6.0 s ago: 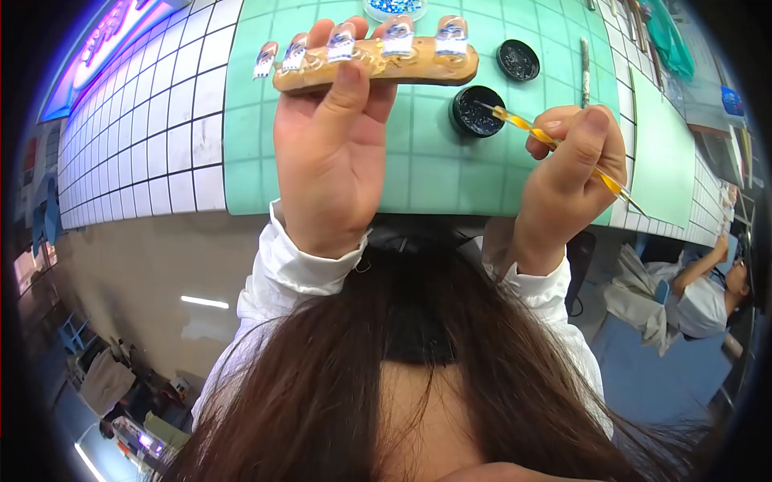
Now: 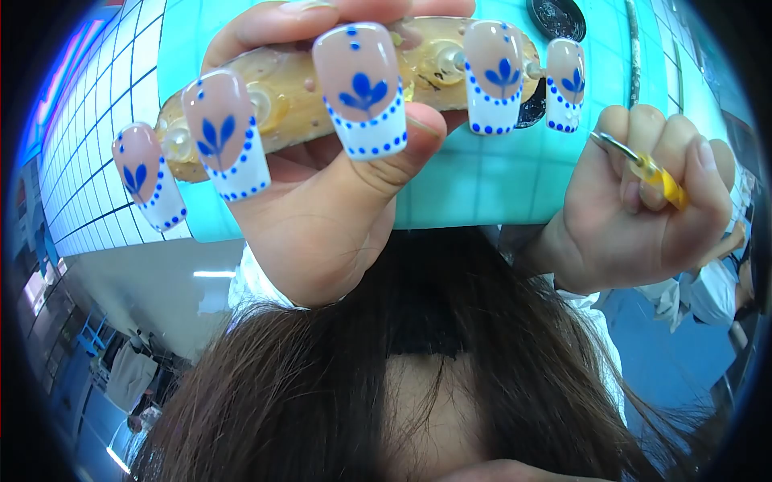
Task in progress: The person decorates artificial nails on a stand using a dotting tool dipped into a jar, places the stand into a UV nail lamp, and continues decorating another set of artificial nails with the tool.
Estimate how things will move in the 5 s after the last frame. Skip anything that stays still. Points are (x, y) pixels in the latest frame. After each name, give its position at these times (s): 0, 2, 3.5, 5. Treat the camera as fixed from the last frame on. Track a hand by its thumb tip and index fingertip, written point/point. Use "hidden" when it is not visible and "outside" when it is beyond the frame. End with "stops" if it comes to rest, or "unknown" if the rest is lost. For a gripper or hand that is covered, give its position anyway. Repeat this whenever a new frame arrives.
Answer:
yellow dotting tool: (657, 178) (658, 178) (640, 153) (663, 187)
right hand: (703, 163)/(676, 214) (714, 170)/(678, 215) (689, 139)/(668, 193) (717, 186)/(673, 221)

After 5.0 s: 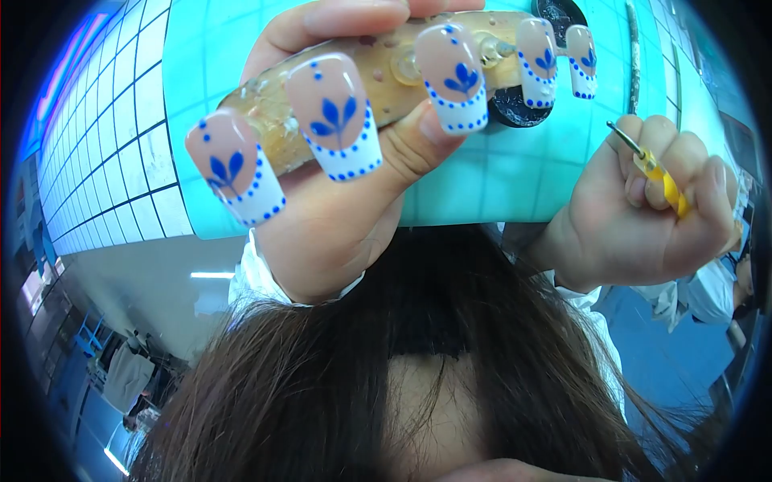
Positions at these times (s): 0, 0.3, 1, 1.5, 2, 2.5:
wooden stand with five blue-patterned nails: hidden (332, 47) (346, 40) (428, 22) (440, 44) (440, 49)
yellow dotting tool: (663, 183) (637, 162) (649, 168) (675, 183) (642, 169) (634, 164)
right hand: (714, 181)/(673, 215) (656, 105)/(643, 169) (681, 124)/(660, 173) (723, 172)/(683, 203) (699, 160)/(671, 202) (692, 149)/(668, 201)

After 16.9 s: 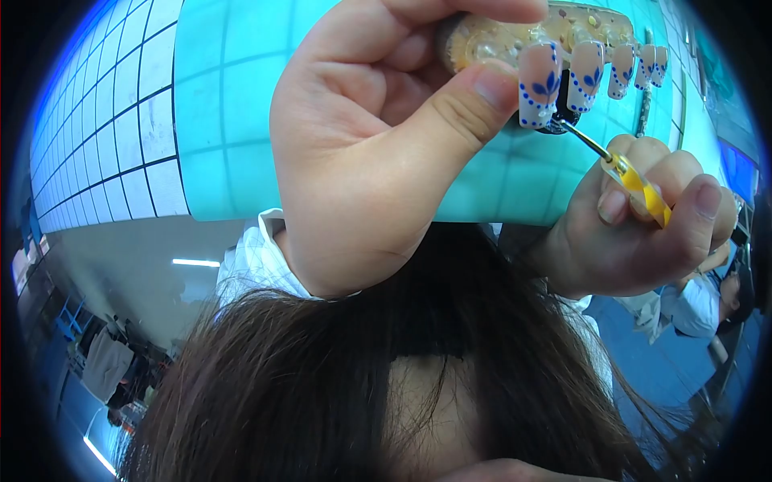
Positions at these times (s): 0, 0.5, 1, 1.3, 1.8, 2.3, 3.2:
yellow dotting tool: (643, 193) (664, 210) (642, 261) (671, 245) (667, 274) (665, 268) (669, 257)
right hand: (706, 193)/(671, 211) (723, 220)/(674, 230) (734, 267)/(691, 262) (738, 241)/(705, 245) (725, 249)/(688, 265) (725, 241)/(685, 266) (726, 229)/(687, 255)

